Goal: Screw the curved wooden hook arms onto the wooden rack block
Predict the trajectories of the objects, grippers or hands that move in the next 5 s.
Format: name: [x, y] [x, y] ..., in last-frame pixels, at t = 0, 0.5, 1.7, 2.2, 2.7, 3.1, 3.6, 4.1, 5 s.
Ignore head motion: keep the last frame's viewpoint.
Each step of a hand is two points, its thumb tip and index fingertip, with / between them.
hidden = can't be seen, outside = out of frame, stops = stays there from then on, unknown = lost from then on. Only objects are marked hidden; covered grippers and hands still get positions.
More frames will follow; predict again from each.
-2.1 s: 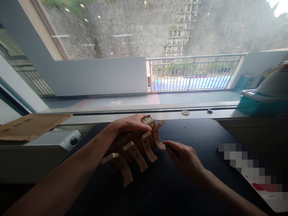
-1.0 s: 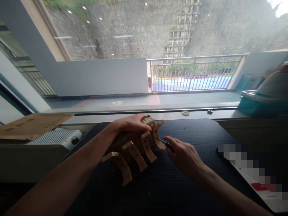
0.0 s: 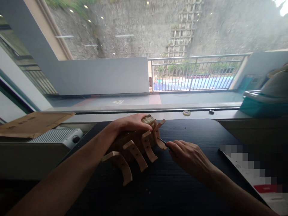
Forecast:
right hand: [173, 149]/[168, 147] [174, 144]/[170, 145] [172, 150]/[166, 146] [175, 148]/[168, 142] [173, 145]/[169, 142] [177, 149]/[167, 141] [173, 149]/[167, 142] [170, 145]/[166, 142] [169, 144]/[167, 143]

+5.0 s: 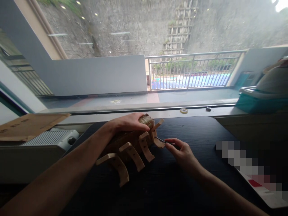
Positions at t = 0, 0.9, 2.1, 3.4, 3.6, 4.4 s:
black-handled screwdriver: [166, 143] [166, 144] [175, 145] [166, 144] stops
right hand: [166, 142]/[164, 141] [167, 146]/[163, 145] [175, 150]/[170, 140] [173, 148]/[163, 142] [169, 150]/[165, 143] [167, 147]/[164, 143]

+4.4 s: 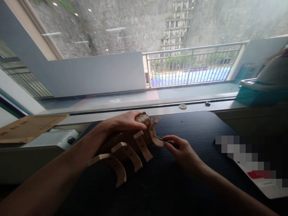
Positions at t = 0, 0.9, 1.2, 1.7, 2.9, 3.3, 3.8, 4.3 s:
right hand: [165, 143]/[162, 139] [169, 146]/[161, 139] [165, 144]/[161, 140] [173, 144]/[163, 138] [165, 142]/[163, 138] [168, 145]/[162, 139] [170, 145]/[162, 139] [165, 142]/[164, 139]

